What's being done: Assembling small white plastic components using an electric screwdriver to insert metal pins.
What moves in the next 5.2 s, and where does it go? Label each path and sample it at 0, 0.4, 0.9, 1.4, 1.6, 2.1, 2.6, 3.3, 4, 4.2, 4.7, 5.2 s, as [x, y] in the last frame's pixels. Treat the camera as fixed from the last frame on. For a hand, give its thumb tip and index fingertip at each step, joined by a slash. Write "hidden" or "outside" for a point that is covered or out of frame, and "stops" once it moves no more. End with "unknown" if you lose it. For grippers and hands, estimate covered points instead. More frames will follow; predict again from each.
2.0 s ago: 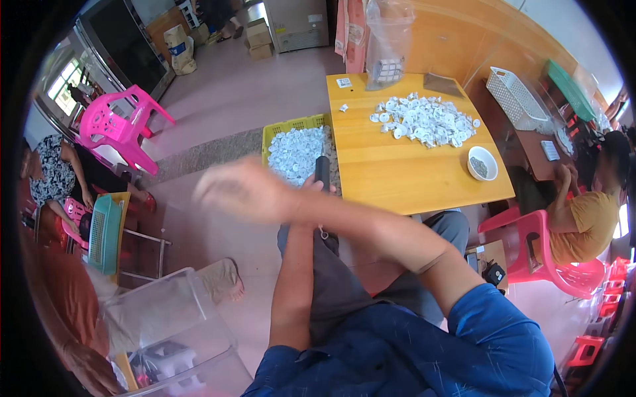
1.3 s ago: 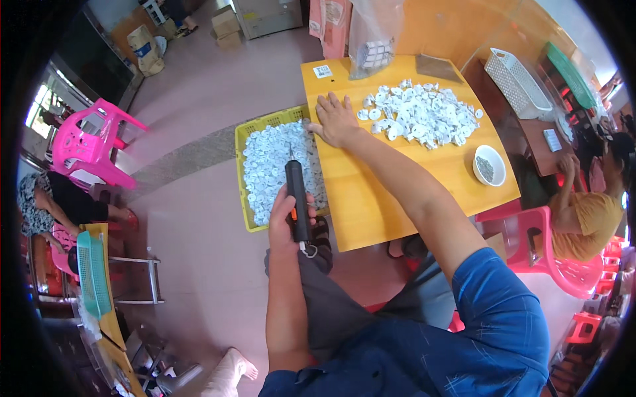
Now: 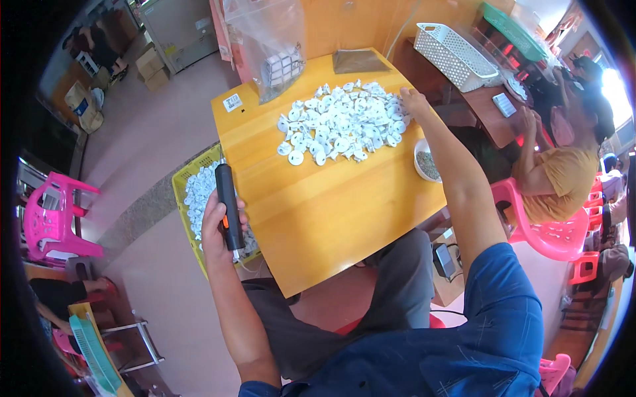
black electric screwdriver: [229, 206] [236, 208] [267, 211] [283, 215] [285, 218] [284, 219] [287, 223] [293, 226] [289, 230] [287, 232] [286, 236] [285, 237]
tiny metal pin: hidden hidden hidden hidden hidden hidden [345, 155] [319, 160] [314, 171] [314, 170] [309, 177] [309, 174]
left hand: [222, 203]/[227, 185] [231, 204]/[233, 183] [267, 209]/[268, 184] [286, 215]/[289, 188] [288, 218]/[291, 191] [287, 220]/[289, 191] [292, 226]/[294, 197] [296, 232]/[300, 199] [295, 236]/[294, 203] [294, 238]/[292, 204] [288, 242]/[291, 210] [285, 242]/[291, 212]
right hand: [402, 87]/[409, 94] [379, 93]/[390, 91] [404, 108]/[406, 93] [430, 156]/[431, 151] [430, 150]/[429, 147] [437, 142]/[438, 140] [348, 146]/[352, 147] [328, 151]/[324, 150] [320, 164]/[317, 158] [318, 164]/[316, 159] [311, 175]/[308, 169] [309, 170]/[308, 165]

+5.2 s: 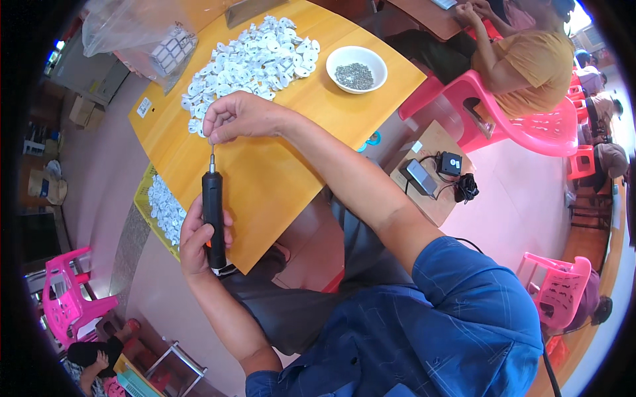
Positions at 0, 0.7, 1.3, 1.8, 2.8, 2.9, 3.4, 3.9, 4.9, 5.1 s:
round white plastic disc: [201, 131] [203, 131] [204, 131] [204, 127] [211, 125] [212, 124] [212, 127] stops
tiny metal pin: [213, 145] [191, 150] [184, 153] [188, 153] [203, 143] [203, 143] [202, 145] hidden hidden hidden
left hand: [209, 226]/[216, 190] [203, 232]/[206, 195] [204, 228]/[200, 195] [208, 228]/[203, 195] [220, 210]/[216, 183] stops
right hand: [211, 141]/[209, 137] [202, 145]/[193, 129] [214, 130]/[206, 122] [207, 127]/[209, 121] [214, 128]/[210, 121] [215, 128]/[211, 122] [216, 130]/[210, 123] [216, 131]/[210, 124] [219, 134]/[215, 129] [218, 134]/[215, 129]

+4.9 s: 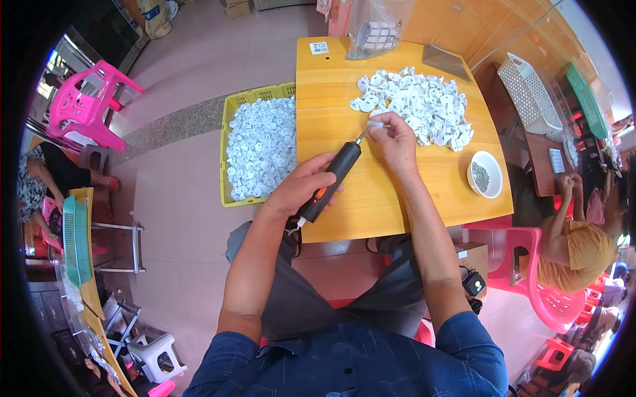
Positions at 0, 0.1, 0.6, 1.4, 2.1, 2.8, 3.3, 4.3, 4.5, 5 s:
black electric screwdriver: [331, 182] [331, 182] [330, 183] [330, 183] [331, 183] [332, 183] [332, 184] [335, 185] [335, 185] [360, 174]
right hand: [370, 129]/[372, 123] [369, 128]/[371, 123] [368, 130]/[371, 125] [368, 132]/[370, 126] [369, 133]/[371, 128] [371, 133]/[373, 128] [372, 134]/[373, 128] [372, 132]/[372, 128] [377, 133]/[376, 127] [394, 118]/[392, 114]

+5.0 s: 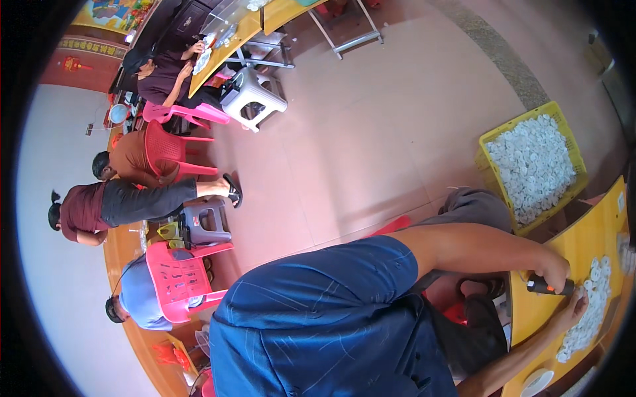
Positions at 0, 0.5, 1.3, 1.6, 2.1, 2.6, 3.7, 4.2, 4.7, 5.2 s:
black electric screwdriver: [550, 286] [547, 282] [550, 262] [540, 233] [526, 255] [526, 305] [522, 277] [521, 278] [522, 278] [524, 271]
round white plastic disc: [577, 289] [578, 290] [579, 304] [572, 309] hidden hidden [564, 314] stops
left hand: [552, 294]/[554, 291] [554, 289]/[554, 288] [559, 272]/[563, 266] [552, 230]/[557, 230] [534, 260]/[547, 252] [529, 311]/[537, 310] [526, 285]/[538, 278] [525, 287]/[537, 281] [524, 286]/[537, 279] [527, 280]/[541, 270]
right hand: [579, 293]/[582, 289] [574, 285]/[578, 283] [576, 296]/[577, 295] [573, 297]/[577, 295] [567, 304]/[569, 301] [566, 305]/[569, 302] [540, 372]/[542, 373] [542, 371]/[541, 372] [547, 381]/[545, 382] [575, 325]/[572, 324]

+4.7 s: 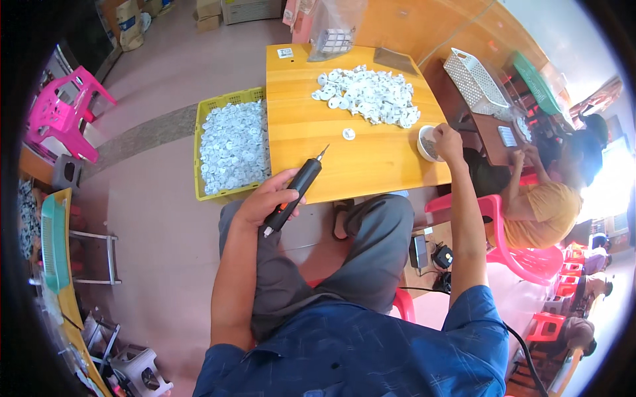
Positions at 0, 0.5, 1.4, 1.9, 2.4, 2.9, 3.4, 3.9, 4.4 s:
black electric screwdriver: [293, 195] [289, 192] [322, 145] [319, 145] [317, 151] [310, 140] [307, 137] [305, 141] [308, 144]
round white plastic disc: [349, 134] [349, 134] [349, 134] [349, 134] [349, 134] [349, 134] [345, 129] [345, 124] [351, 109]
tiny metal pin: hidden [364, 122] [360, 112] [354, 112] [347, 114] [338, 92] [335, 90] [329, 90] [333, 97]
left hand: [297, 194]/[303, 174] [292, 191]/[297, 169] [330, 143]/[337, 124] [328, 141]/[334, 122] [324, 155]/[324, 129] [316, 145]/[312, 119] [312, 142]/[307, 117] [312, 143]/[307, 119] [315, 146]/[311, 122]
right hand: [436, 129]/[438, 131] [367, 115]/[366, 119] [369, 99]/[368, 96] [363, 100]/[362, 99] [352, 107]/[352, 104] [355, 119]/[357, 116] [343, 134]/[348, 127] [345, 125]/[343, 121] [343, 113]/[342, 103]

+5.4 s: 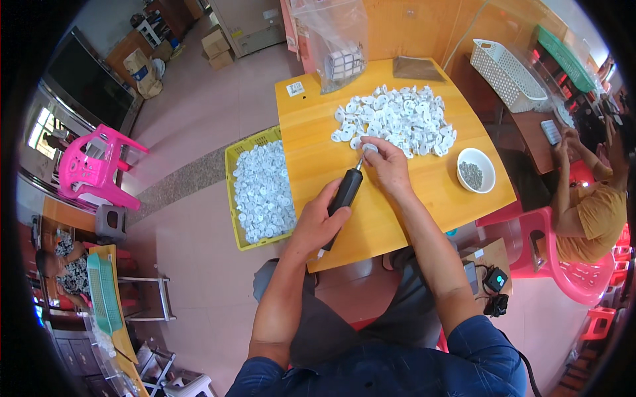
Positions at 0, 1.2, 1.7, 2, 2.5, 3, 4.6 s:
left hand: [347, 211]/[343, 185] [350, 210]/[346, 184] [349, 210]/[348, 186] [349, 209]/[351, 187] [349, 209]/[350, 188] [349, 210]/[350, 188] [337, 207]/[352, 195]
right hand: [365, 152]/[361, 141] [370, 152]/[363, 141] [368, 157]/[361, 147] [367, 159]/[361, 150] [366, 160]/[361, 151] [366, 161]/[361, 152] [373, 153]/[368, 152]

